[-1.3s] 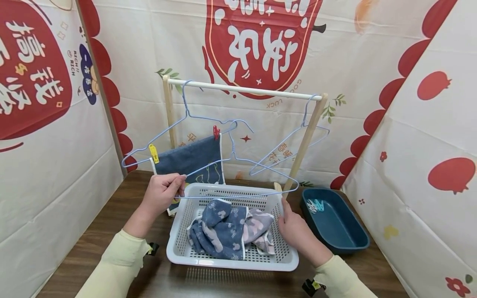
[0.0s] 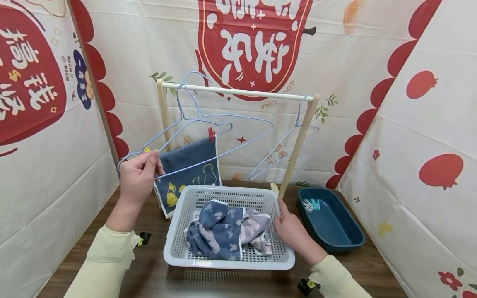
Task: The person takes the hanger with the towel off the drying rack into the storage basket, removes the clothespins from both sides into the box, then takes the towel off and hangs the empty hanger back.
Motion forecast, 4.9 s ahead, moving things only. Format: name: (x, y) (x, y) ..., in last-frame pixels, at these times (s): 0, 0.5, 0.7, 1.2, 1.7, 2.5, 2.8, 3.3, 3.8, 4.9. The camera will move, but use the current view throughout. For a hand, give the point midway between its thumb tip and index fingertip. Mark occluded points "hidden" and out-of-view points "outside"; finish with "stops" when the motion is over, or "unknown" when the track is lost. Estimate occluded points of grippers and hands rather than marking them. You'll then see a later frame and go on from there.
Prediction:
light blue wire hanger: (203, 137) (231, 130) (241, 132) (251, 138) stops
yellow clothespin: (148, 151) (148, 151) (148, 151) (148, 151) (148, 151) (148, 151) (148, 151) (148, 151) (148, 151) (156, 161)
left hand: (168, 161) (195, 150) (203, 148) (216, 152) (219, 155) (221, 162) (213, 162) (173, 146) (155, 142) (158, 150)

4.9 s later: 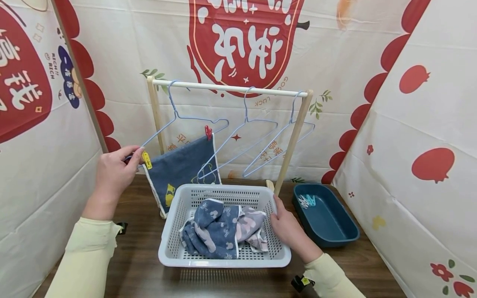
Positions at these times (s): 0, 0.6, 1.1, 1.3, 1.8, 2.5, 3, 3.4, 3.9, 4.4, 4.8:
light blue wire hanger: (176, 132) (175, 132) (172, 127) (168, 124) (166, 125) (171, 131) (177, 137) (184, 149) (190, 160) (196, 169) (203, 178)
blue towel with yellow print: (183, 171) (181, 170) (183, 164) (184, 161) (184, 162) (192, 166) (196, 177) (197, 186) (200, 197) (198, 205) (203, 210)
red clothespin: (209, 132) (207, 132) (210, 123) (208, 118) (210, 120) (223, 130) (229, 140) (235, 158) (239, 176) (243, 189) (247, 199)
yellow clothespin: (147, 161) (145, 160) (142, 157) (139, 155) (134, 159) (134, 163) (136, 167) (139, 174) (144, 182) (147, 187) (152, 191)
left hand: (150, 149) (148, 149) (143, 147) (138, 146) (133, 148) (133, 152) (135, 155) (141, 162) (148, 170) (152, 175) (157, 179)

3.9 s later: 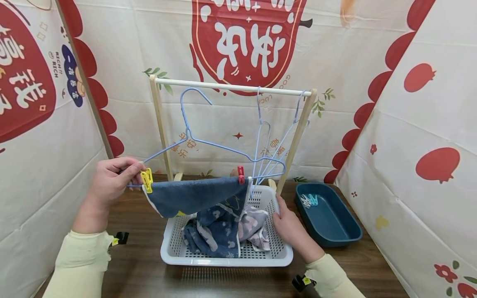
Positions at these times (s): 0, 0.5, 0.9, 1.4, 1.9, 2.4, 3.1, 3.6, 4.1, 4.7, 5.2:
light blue wire hanger: (192, 159) (199, 168) (205, 176) (214, 183) (224, 187) (230, 193) stops
blue towel with yellow print: (202, 195) (201, 203) (206, 209) (211, 213) (217, 217) (219, 220) stops
red clothespin: (241, 175) (245, 188) (250, 198) (255, 204) (263, 209) (267, 214) (267, 215) (267, 215) stops
yellow clothespin: (147, 180) (150, 185) (155, 190) (163, 195) (176, 199) (182, 201) stops
left hand: (150, 168) (154, 174) (160, 178) (169, 183) (181, 188) (188, 192) stops
right hand: (283, 203) (283, 202) (283, 203) (283, 202) (281, 201) (281, 202) (282, 200) (305, 189) (304, 191) (273, 210) (271, 211)

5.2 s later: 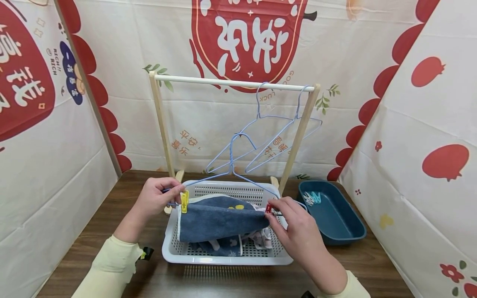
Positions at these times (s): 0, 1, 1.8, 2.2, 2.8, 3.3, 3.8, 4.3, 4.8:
red clothespin: (268, 210) (267, 216) (269, 211) (270, 211) (275, 203) (291, 192) (311, 182) (317, 188) (321, 189)
right hand: (274, 210) (275, 213) (279, 208) (279, 207) (280, 203) (296, 192) (315, 182) (323, 189) (330, 192)

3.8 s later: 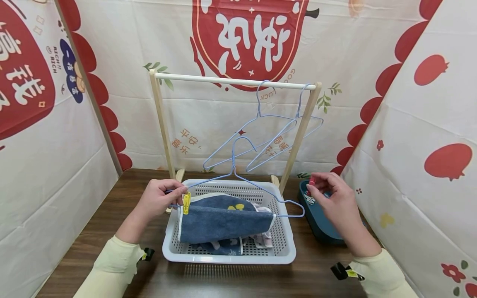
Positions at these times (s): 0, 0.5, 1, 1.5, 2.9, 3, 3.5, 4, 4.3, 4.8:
red clothespin: (312, 181) (318, 187) (321, 188) (321, 187) hidden hidden hidden hidden hidden (324, 198)
right hand: (316, 182) (324, 188) (331, 192) (329, 190) (331, 192) (332, 192) (331, 193) (331, 193) (331, 193) (325, 182)

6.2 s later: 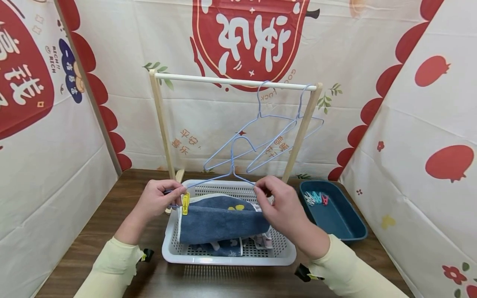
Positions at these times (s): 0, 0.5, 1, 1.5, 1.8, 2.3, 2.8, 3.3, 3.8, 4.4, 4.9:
blue towel with yellow print: (222, 220) (213, 222) (213, 228) (213, 229) (213, 230) (212, 230) (208, 230) (207, 231) (209, 230) (211, 228) (213, 226)
yellow clothespin: (186, 204) (187, 204) (188, 203) (188, 204) (188, 204) (187, 204) (186, 206) (186, 203) (192, 198) (200, 197) (208, 198)
right hand: (261, 191) (220, 203) (196, 202) (195, 204) (195, 204) (193, 205) (193, 207) (194, 202) (198, 201) (206, 201) (213, 203)

